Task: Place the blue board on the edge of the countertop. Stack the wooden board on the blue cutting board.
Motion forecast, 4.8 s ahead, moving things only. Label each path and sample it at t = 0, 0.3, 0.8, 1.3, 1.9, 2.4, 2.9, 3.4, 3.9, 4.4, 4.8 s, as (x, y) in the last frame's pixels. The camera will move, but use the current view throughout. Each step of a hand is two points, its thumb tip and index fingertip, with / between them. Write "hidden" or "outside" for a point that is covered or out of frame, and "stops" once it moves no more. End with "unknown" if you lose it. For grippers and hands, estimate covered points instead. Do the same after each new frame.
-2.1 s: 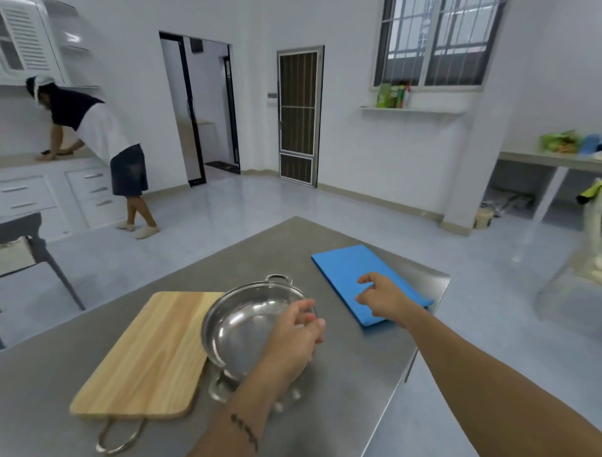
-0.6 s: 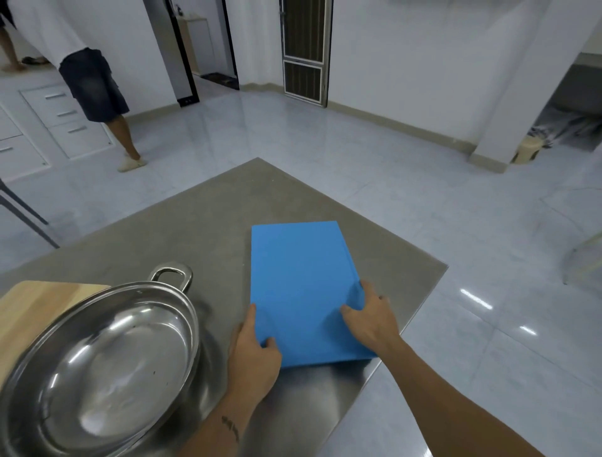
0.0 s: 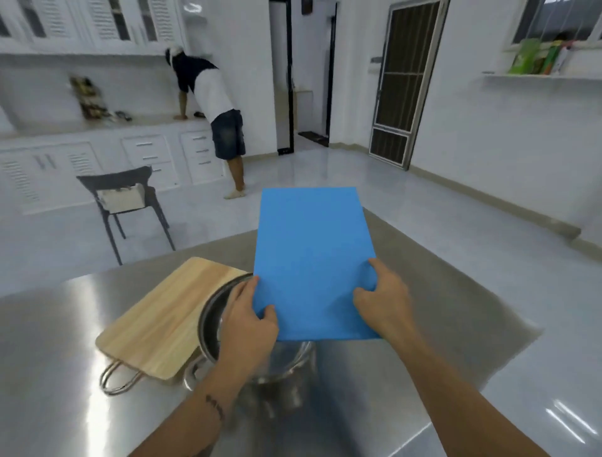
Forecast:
blue cutting board: (315, 259) (135, 297) outside outside outside outside outside outside stops
wooden cutting board: (169, 316) (169, 316) (169, 316) (169, 316) (169, 316) (169, 316) (169, 316) (169, 316) (169, 316) (169, 316) (184, 312)
left hand: (270, 305)/(257, 276) (24, 384)/(20, 341) outside outside unknown
right hand: (361, 292)/(369, 260) (172, 343)/(193, 295) outside outside outside outside outside outside outside (139, 390)/(177, 366) (154, 368)/(178, 347)

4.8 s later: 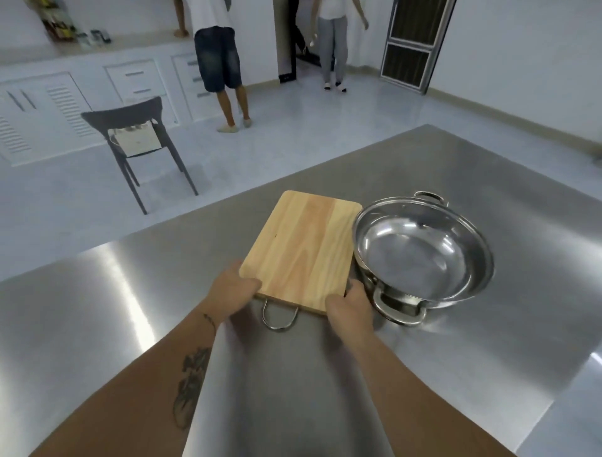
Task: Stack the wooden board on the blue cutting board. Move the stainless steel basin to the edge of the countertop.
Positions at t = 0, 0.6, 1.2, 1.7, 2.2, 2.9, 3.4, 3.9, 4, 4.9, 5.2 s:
wooden cutting board: (304, 248) (290, 267) (210, 321) outside outside outside outside outside stops
left hand: (260, 284)/(250, 268) (241, 295)/(232, 273) (117, 396)/(103, 363) outside unknown
right hand: (332, 303)/(337, 281) (320, 312)/(328, 303) (237, 362)/(251, 326) outside outside outside outside outside outside (501, 324)/(496, 299) (503, 314)/(505, 298)

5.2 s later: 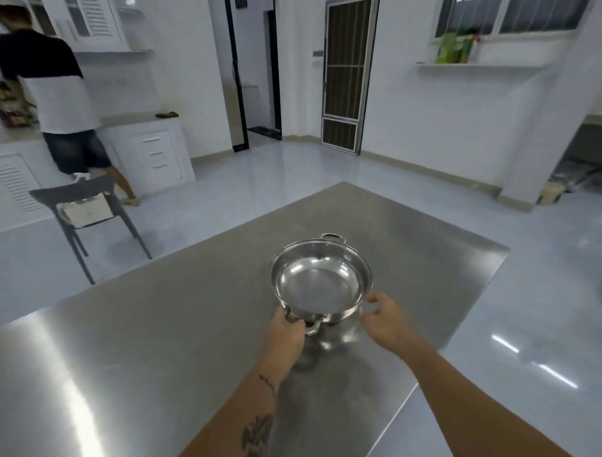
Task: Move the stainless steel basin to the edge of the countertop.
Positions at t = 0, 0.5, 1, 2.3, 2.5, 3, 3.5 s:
stainless steel basin: (321, 281) (320, 283) (278, 328) outside outside outside outside
left hand: (301, 323)/(298, 307) (295, 323)/(276, 306) (193, 377)/(198, 351) outside outside outside outside
right hand: (359, 313)/(364, 302) (362, 313)/(357, 295) (318, 318)/(318, 295) outside outside outside outside

